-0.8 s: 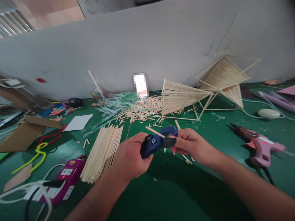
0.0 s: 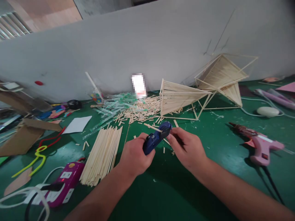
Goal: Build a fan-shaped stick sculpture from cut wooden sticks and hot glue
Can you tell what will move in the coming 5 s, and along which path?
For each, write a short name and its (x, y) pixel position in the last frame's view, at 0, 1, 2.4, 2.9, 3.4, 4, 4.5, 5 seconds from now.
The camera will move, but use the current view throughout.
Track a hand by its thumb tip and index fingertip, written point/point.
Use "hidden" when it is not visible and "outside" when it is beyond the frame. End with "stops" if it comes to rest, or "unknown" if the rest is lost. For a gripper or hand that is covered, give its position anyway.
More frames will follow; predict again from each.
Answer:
blue cutting pliers: (152, 141) (150, 142) (150, 145) (151, 142) (152, 144) (139, 130) (140, 122) (140, 122)
left hand: (151, 147)/(149, 146) (150, 150)/(151, 140) (149, 153)/(150, 142) (149, 150)/(150, 142) (149, 151)/(153, 130) (143, 135)/(136, 123) (149, 137)/(149, 128) (153, 140)/(153, 141)
right hand: (166, 136)/(165, 137) (164, 137)/(170, 151) (165, 141)/(170, 155) (165, 137)/(169, 151) (165, 136)/(172, 153) (165, 139)/(167, 140) (164, 138)/(164, 142) (163, 140)/(161, 142)

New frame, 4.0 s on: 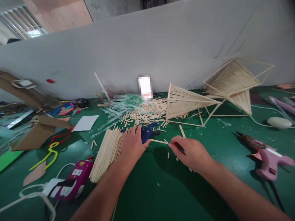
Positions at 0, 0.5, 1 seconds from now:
blue cutting pliers: (145, 133) (147, 127) (147, 127)
left hand: (148, 139)/(142, 126) (156, 142)/(156, 133) (160, 146)/(159, 147)
right hand: (171, 145)/(172, 146) (170, 144)/(169, 147) (169, 146)/(166, 147)

